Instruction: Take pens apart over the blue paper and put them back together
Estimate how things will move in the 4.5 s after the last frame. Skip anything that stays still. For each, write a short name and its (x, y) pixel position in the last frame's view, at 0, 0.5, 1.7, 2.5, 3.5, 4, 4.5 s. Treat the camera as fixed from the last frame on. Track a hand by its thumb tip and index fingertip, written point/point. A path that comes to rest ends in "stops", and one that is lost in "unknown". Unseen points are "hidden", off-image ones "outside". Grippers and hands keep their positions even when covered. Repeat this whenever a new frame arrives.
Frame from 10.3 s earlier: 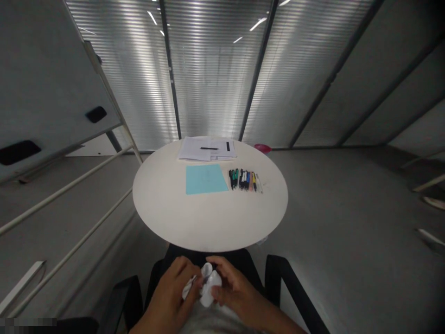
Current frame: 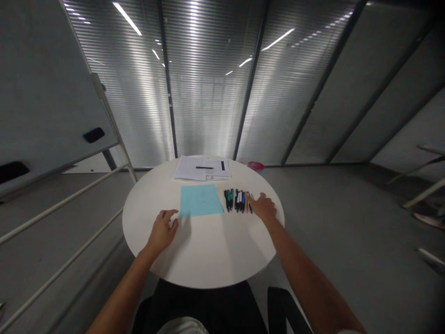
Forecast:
bunch of assorted pens: (239, 201) (231, 196) (223, 198) (183, 210) (160, 204) (151, 202) (153, 202)
left hand: (177, 220)/(179, 212) (182, 219)/(185, 212) (183, 211)/(186, 208) (191, 206)/(197, 205) unknown
right hand: (248, 196)/(261, 196) (224, 199)/(239, 192) (218, 203)/(225, 195) (184, 220)/(189, 200) (215, 216)/(214, 208) (212, 219)/(210, 209) (212, 220)/(209, 210)

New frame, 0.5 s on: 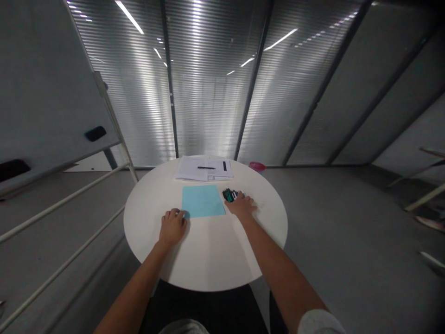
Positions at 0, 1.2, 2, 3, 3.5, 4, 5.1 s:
bunch of assorted pens: (233, 197) (225, 199) (185, 211) (162, 204) (153, 202) stops
left hand: (184, 220)/(186, 213) (185, 212)/(188, 208) (193, 207)/(199, 206) unknown
right hand: (226, 200)/(241, 193) (221, 204)/(227, 196) (185, 221)/(191, 201) (217, 217)/(216, 209) (213, 220)/(212, 210) stops

